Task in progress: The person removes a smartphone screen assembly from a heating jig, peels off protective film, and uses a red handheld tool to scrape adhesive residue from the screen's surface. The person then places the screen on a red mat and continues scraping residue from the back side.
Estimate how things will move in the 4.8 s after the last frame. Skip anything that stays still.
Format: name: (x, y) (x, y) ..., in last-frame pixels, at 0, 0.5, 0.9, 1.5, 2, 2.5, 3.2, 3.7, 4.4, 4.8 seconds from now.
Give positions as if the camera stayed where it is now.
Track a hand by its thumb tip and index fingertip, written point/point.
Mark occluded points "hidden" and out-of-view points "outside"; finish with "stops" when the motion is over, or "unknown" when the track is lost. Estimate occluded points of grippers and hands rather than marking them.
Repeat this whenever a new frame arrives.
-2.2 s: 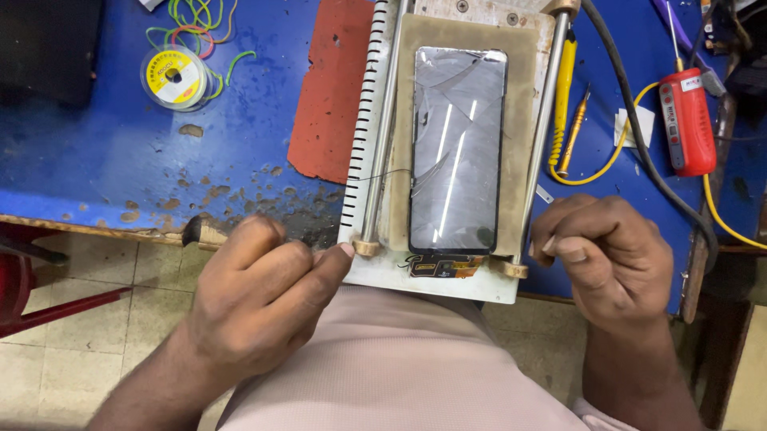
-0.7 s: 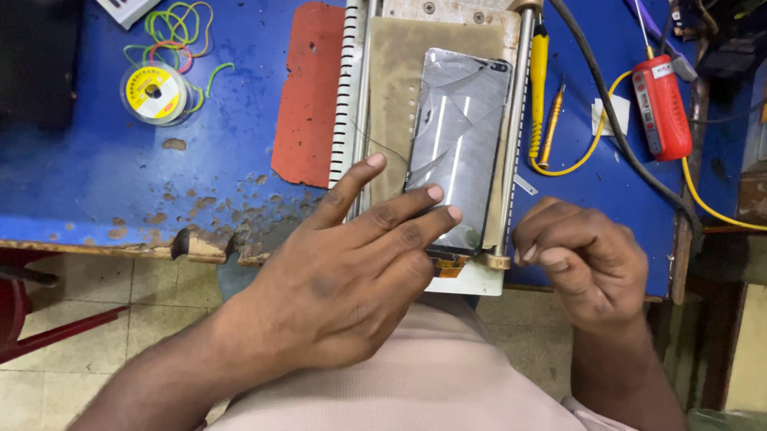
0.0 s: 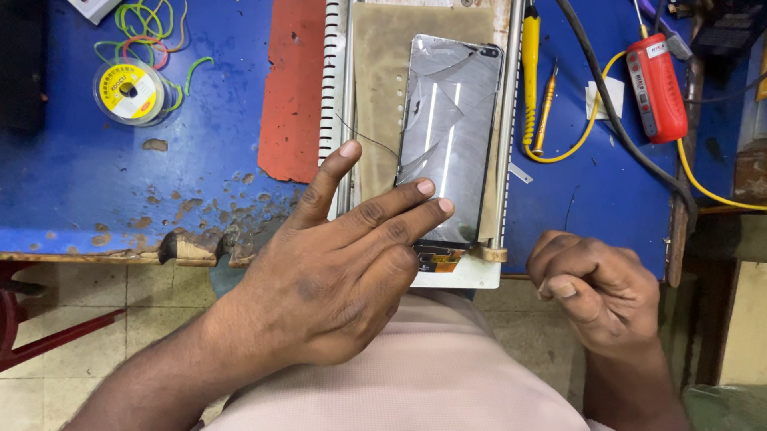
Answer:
cracked smartphone screen assembly: (448, 141) (445, 144) (440, 143) (432, 149) (449, 190) (467, 188) (516, 141) (535, 124) (558, 100) (571, 83)
thin cutting wire: (369, 139) (371, 137) (367, 135) hidden hidden (378, 200) hidden hidden hidden hidden
left hand: (397, 262)/(389, 265) (397, 267)/(391, 267) (351, 258)/(346, 253) (335, 265)/(338, 262) (357, 223)/(352, 203) (344, 240)/(347, 226) (327, 274)/(320, 273) (339, 292)/(331, 288) (366, 321)/(363, 315) (387, 339)/(387, 334)
right hand: (561, 285)/(556, 288) (625, 229)/(604, 245) (622, 183)/(652, 163) (479, 254)/(380, 203) (453, 231)/(407, 140) (457, 229)/(435, 132) (457, 192)/(508, 66) (471, 182)/(544, 46) (484, 157)/(581, 17) (500, 138)/(611, 11)

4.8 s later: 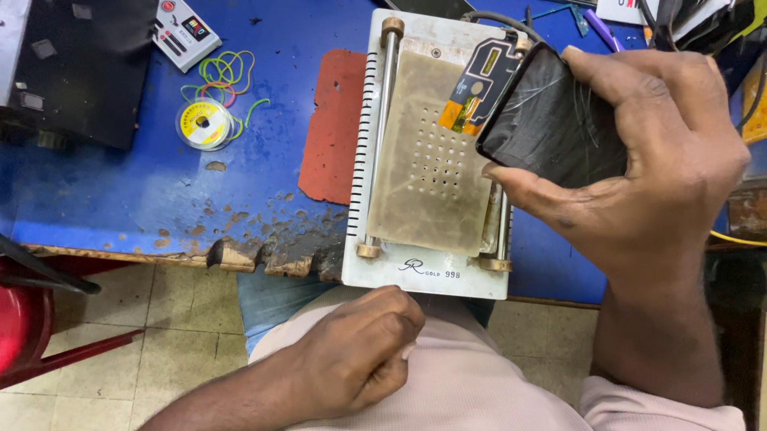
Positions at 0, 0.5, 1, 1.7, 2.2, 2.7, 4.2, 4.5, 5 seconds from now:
cracked smartphone screen assembly: (566, 126) (569, 137) (564, 155) (522, 181) (664, 149) hidden (223, 182) (232, 191) (270, 191)
left hand: (402, 352)/(402, 345) (361, 247)/(307, 152) (412, 247)/(401, 245) (383, 288)/(371, 275) (93, 305)/(137, 283) (192, 352)/(193, 333) (254, 245)/(266, 129) (255, 252)/(276, 137) (277, 241)/(308, 142)
right hand: (507, 169)/(591, 70) (516, 185)/(619, 69) (498, 196)/(613, 94) (464, 220)/(535, 113) (554, 205)/(655, 105) unknown

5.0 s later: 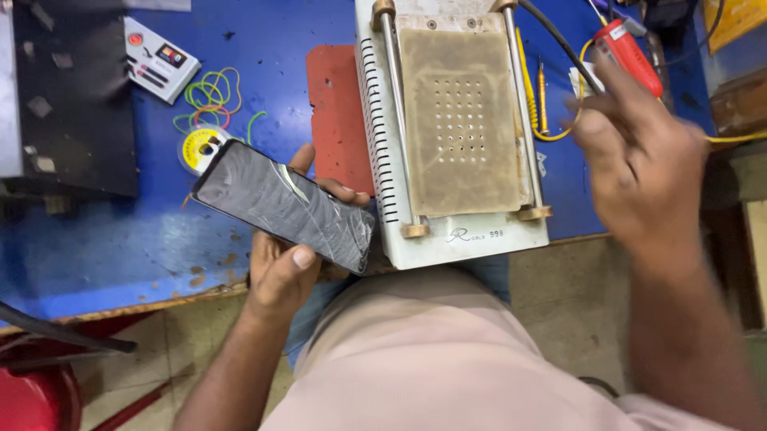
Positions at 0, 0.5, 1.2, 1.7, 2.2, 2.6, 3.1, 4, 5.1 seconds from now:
cracked smartphone screen assembly: (284, 206) (285, 228) (288, 230) (280, 227) (254, 273) (246, 279) (293, 216) (409, 142) (387, 170)
white heating jig: (458, 123) (459, 135) (698, 271) (552, 353) hidden hidden hidden hidden hidden
left hand: (312, 252)/(307, 149) (319, 275)/(295, 163) (328, 279)/(301, 168) (319, 281)/(303, 181) (282, 301)/(273, 223) (264, 312)/(260, 235) (336, 250)/(290, 172) (418, 214)/(380, 117) (360, 191)/(402, 168)
right hand: (576, 121)/(599, 72) (402, 157)/(485, 12) (550, 324)/(606, 233) (518, 353)/(549, 291) (452, 248)/(469, 204) (421, 202)/(434, 174) (474, 281)/(470, 266) (421, 169)/(404, 66) (452, 121)/(450, 111)

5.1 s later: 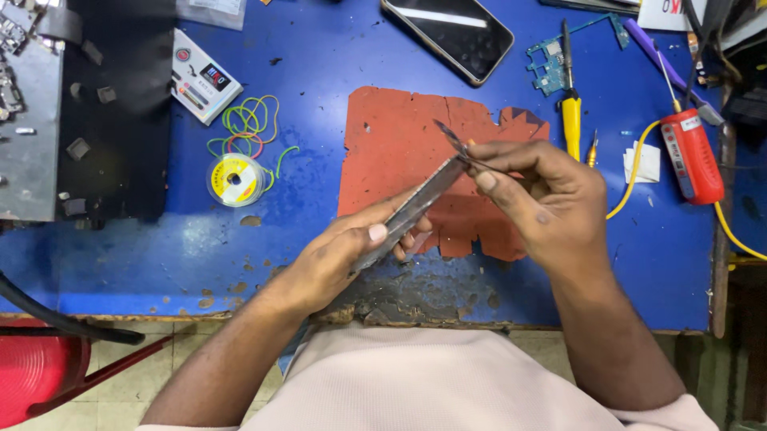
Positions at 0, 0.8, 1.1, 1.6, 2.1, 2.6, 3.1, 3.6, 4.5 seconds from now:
cracked smartphone screen assembly: (410, 213) (403, 205) (412, 215) (414, 221) (393, 204) (393, 202) (402, 227) (395, 186) (385, 159)
left hand: (379, 234)/(426, 209) (368, 215)/(419, 220) (385, 224)/(428, 229) (408, 198)/(434, 238) (373, 171)/(419, 207) (370, 165)/(422, 201) (400, 187)/(434, 206) (372, 155)/(418, 186) (345, 125)/(414, 138)
right hand: (486, 176)/(487, 166) (504, 208)/(489, 196) (451, 194)/(469, 157) (449, 203)/(476, 180) (501, 211)/(503, 201) (493, 216)/(493, 184) (443, 240)/(441, 221) (480, 236)/(455, 217) (471, 246)/(451, 216)

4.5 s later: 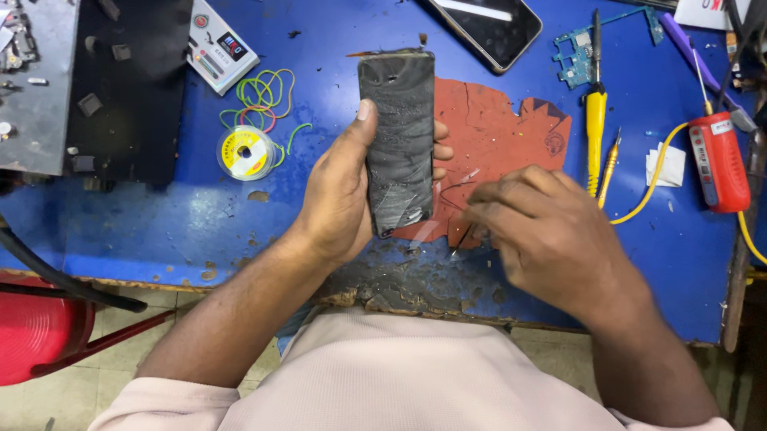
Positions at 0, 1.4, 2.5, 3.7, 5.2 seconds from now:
cracked smartphone screen assembly: (399, 144) (415, 172) (431, 228) (409, 240) (377, 176)
red handheld glue remover tool: (719, 162) (719, 162) (719, 162) (719, 162) (604, 242)
clear glass piece with black border: hidden (477, 212) (493, 226) (507, 217) (507, 217)
left hand: (361, 105)/(431, 124) (383, 173)/(439, 164) (404, 210)/(462, 218) (380, 197)/(445, 231) (392, 159)/(411, 119)
right hand: (480, 239)/(462, 207) (447, 195)/(478, 164) (491, 187)/(491, 175) (535, 179)/(546, 159) (563, 261)/(590, 209)

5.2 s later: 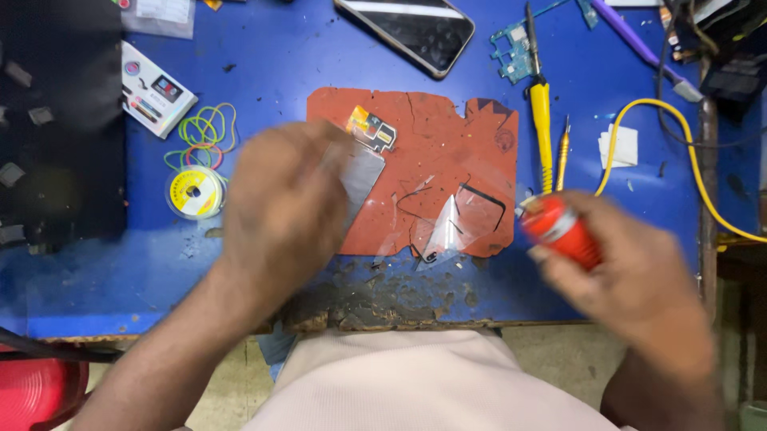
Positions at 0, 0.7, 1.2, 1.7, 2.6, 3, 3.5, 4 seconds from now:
red handheld glue remover tool: (563, 233) (438, 317) (433, 328) (578, 232) (593, 222) (573, 242) (510, 268) (527, 254)
left hand: (345, 177)/(355, 137) (335, 282)/(328, 272) (319, 300)/(295, 305) (205, 190)/(211, 149) (445, 252)/(449, 237) (479, 269)/(483, 184) (421, 299)/(473, 158) (352, 202)/(353, 151)
right hand: (535, 254)/(553, 199) (434, 341)/(413, 274) (441, 346)/(419, 297) (600, 235)/(570, 187) (653, 232)/(614, 185) (578, 243)/(582, 206) (451, 284)/(489, 245) (468, 246)/(495, 227)

